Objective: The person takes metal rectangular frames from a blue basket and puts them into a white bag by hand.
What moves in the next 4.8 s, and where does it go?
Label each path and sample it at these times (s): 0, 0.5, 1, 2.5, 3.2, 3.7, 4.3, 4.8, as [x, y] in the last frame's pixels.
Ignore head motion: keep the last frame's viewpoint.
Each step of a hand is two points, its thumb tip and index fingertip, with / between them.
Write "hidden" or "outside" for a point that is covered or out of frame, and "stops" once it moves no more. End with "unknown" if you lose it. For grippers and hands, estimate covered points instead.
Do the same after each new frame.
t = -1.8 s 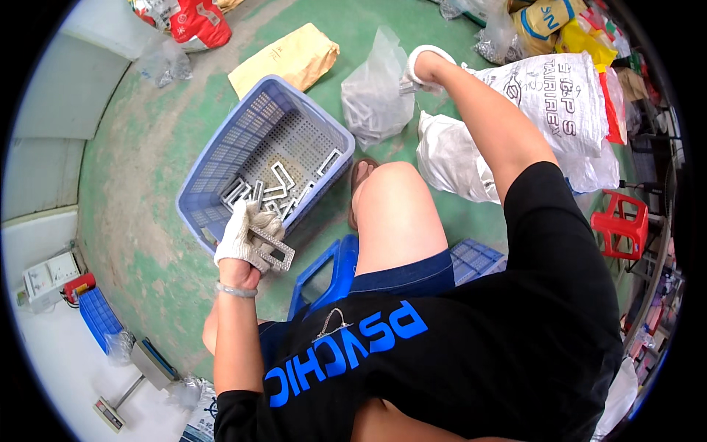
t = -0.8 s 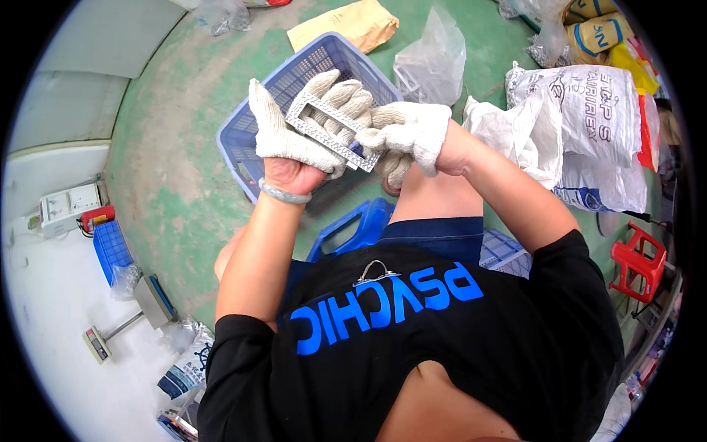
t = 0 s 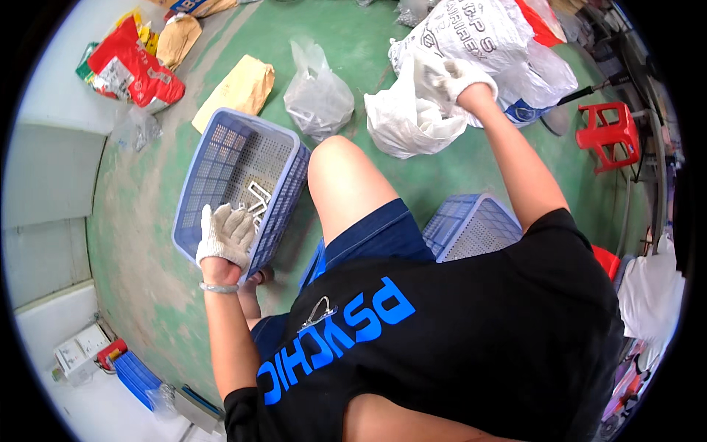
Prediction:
bunch of metal frames: hidden [260, 222] [260, 222] [255, 226] [254, 227] [261, 233] [259, 234] [259, 238]
left hand: [203, 211]/[228, 205] [195, 262]/[212, 260] [188, 257]/[201, 250] [178, 269]/[188, 257] stops
right hand: [434, 80]/[439, 66] [319, 87]/[317, 68] [268, 200]/[269, 189] [278, 225]/[272, 214] [276, 241]/[288, 229] [287, 235]/[284, 223] [283, 240]/[289, 229] [279, 249]/[288, 239]

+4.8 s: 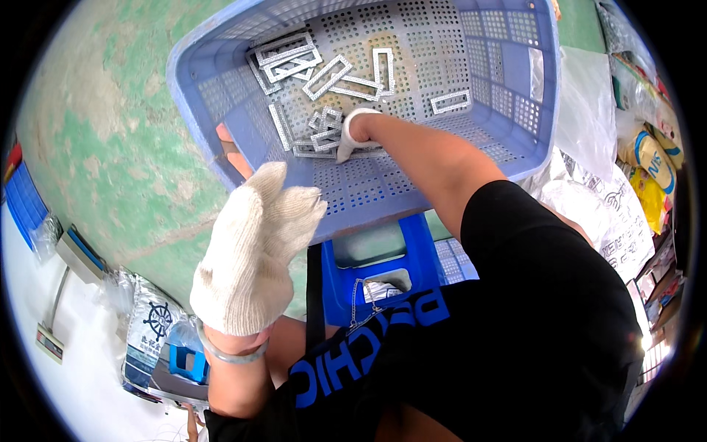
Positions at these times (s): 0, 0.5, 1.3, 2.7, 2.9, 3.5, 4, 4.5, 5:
bunch of metal frames: [329, 135] [322, 135] [317, 135] [321, 126] [361, 167] [410, 441] outside outside outside
rectangular metal frame: hidden hidden hidden hidden hidden hidden [468, 426] [509, 424] [575, 386]
rectangular metal frame: hidden hidden hidden hidden hidden hidden [422, 422] [472, 420] [494, 432]
rectangular metal frame: hidden hidden hidden hidden hidden [430, 400] outside outside outside
right hand: [340, 164]/[347, 146] [341, 165]/[346, 129] [319, 157]/[329, 139] [356, 153]/[340, 119] [395, 200]/[363, 173] [434, 397]/[423, 373] [471, 434]/[474, 423] [530, 418]/[540, 409] [562, 388]/[590, 364]

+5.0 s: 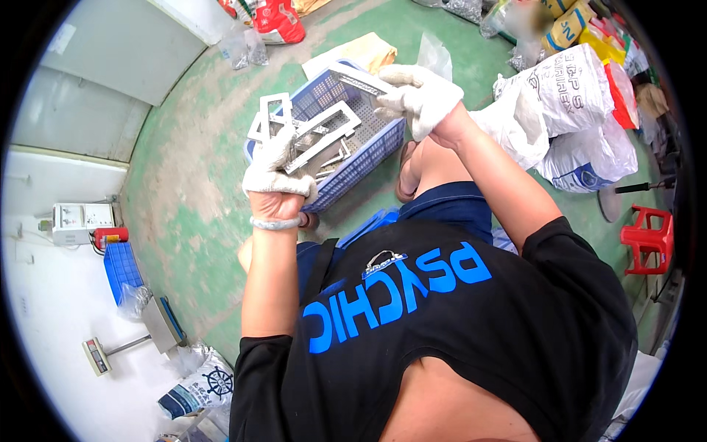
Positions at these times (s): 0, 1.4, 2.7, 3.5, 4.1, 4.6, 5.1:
bunch of metal frames: [304, 130] [335, 108] [322, 91] [322, 107] [321, 111] [330, 108] [328, 113]
rectangular metal frame: [365, 83] [441, 83] hidden hidden hidden hidden hidden
rectangular metal frame: [323, 137] [351, 117] [355, 120] [384, 106] hidden hidden hidden
rectangular metal frame: [276, 118] [314, 91] [320, 90] [320, 105] [318, 110] [326, 106] [326, 113]
left hand: [288, 144]/[284, 116] [309, 117]/[318, 92] [299, 107]/[316, 85] [293, 110]/[316, 91] [286, 104]/[318, 89] [293, 104]/[319, 86] [281, 106]/[315, 92]
right hand: [390, 96]/[379, 76] [455, 107]/[469, 63] [406, 120]/[377, 84] [428, 121]/[407, 109] [535, 114]/[532, 106] [411, 86]/[394, 63] [360, 91]/[320, 66]

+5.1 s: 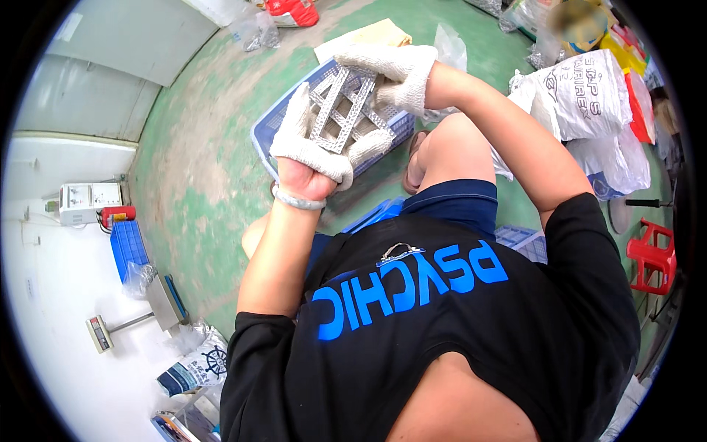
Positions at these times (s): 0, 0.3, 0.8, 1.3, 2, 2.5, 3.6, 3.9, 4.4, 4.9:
bunch of metal frames: [345, 108] [338, 112] [321, 122] [309, 109] [301, 127] [308, 126] [399, 80] [549, 96] hidden hidden
rectangular metal frame: [344, 108] [336, 112] [333, 91] [347, 67] [337, 79] [351, 71] [399, 80] [549, 96] hidden hidden
left hand: [295, 99]/[332, 85] [282, 101]/[334, 88] [285, 108]/[315, 92] [269, 109]/[297, 91] [253, 111]/[301, 79] [249, 105]/[315, 69] [346, 65]/[367, 92] [333, 109]/[338, 127] [302, 145]/[306, 161] [304, 163]/[310, 176]
right hand: [380, 86]/[338, 58] [364, 95]/[327, 70] [372, 101]/[355, 96] [368, 78]/[352, 84] [370, 98]/[354, 95] [382, 96]/[371, 84] [418, 91]/[415, 92] [554, 103]/[555, 103] [539, 119]/[540, 118] [465, 74]/[458, 69]

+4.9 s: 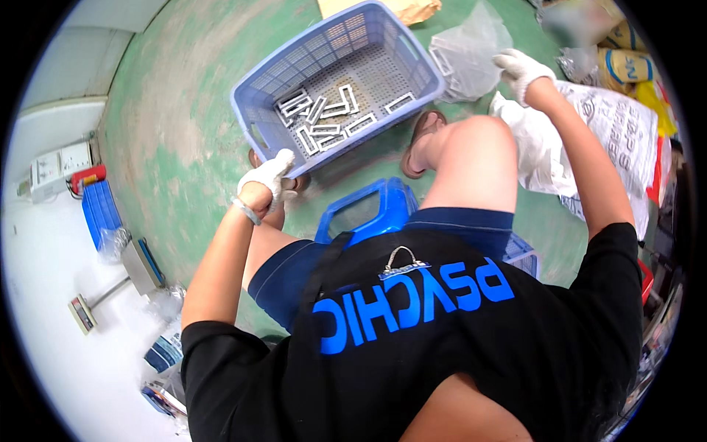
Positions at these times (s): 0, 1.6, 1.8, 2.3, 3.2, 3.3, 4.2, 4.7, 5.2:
blue plastic basket: [337, 92] [320, 94] stops
bunch of metal frames: [304, 106] [280, 102] [281, 102] [280, 101] [286, 96] [280, 95] [233, 150] [282, 166] [313, 183]
rectangular metal frame: hidden hidden hidden hidden hidden hidden hidden [314, 115] [349, 121]
left hand: [289, 154]/[295, 164] [246, 143]/[251, 133] [248, 142]/[252, 133] [249, 143]/[251, 131] [253, 150]/[261, 132] [257, 138]/[266, 133] [253, 123]/[273, 94] [248, 129]/[281, 88] [276, 131]/[297, 86]
right hand: [502, 70]/[496, 62] [304, 122]/[296, 96] [304, 121]/[296, 95] [305, 118]/[295, 96] [314, 111]/[310, 108] [321, 113]/[312, 110] [279, 181]/[272, 104] [358, 156]/[359, 76] [352, 191]/[366, 89]

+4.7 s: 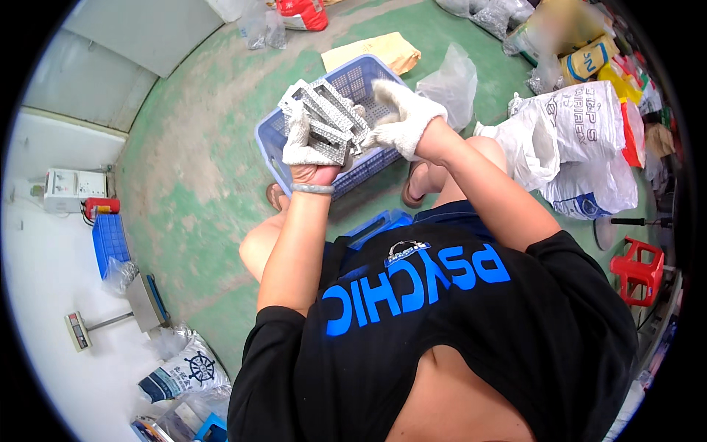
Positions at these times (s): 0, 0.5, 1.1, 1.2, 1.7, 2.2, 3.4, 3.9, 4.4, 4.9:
bunch of metal frames: [326, 119] [343, 111] [338, 114] [335, 114] [326, 110] [340, 116] [344, 110] [356, 101] [357, 104] [349, 110]
rectangular metal frame: [340, 108] [364, 107] [405, 71] [416, 70] [469, 71] hidden hidden hidden hidden hidden
rectangular metal frame: hidden hidden [339, 137] [335, 137] [323, 123] [328, 136] [361, 105] [395, 92] [484, 99] hidden
left hand: [297, 112]/[318, 93] [320, 106]/[332, 85] [320, 103]/[340, 88] [314, 105]/[333, 88] [307, 108]/[325, 88] [310, 96]/[341, 86] [272, 108]/[340, 85] [300, 90]/[350, 78] [326, 87]/[361, 84] [334, 103]/[361, 99]
right hand: [370, 135]/[367, 86] [368, 159]/[372, 92] [446, 81]/[414, 75] [460, 80]/[426, 74] [502, 86]/[477, 77] [545, 130]/[543, 131] [400, 102]/[375, 97] [446, 89]/[413, 77] [515, 105]/[498, 93] [546, 124]/[546, 126]

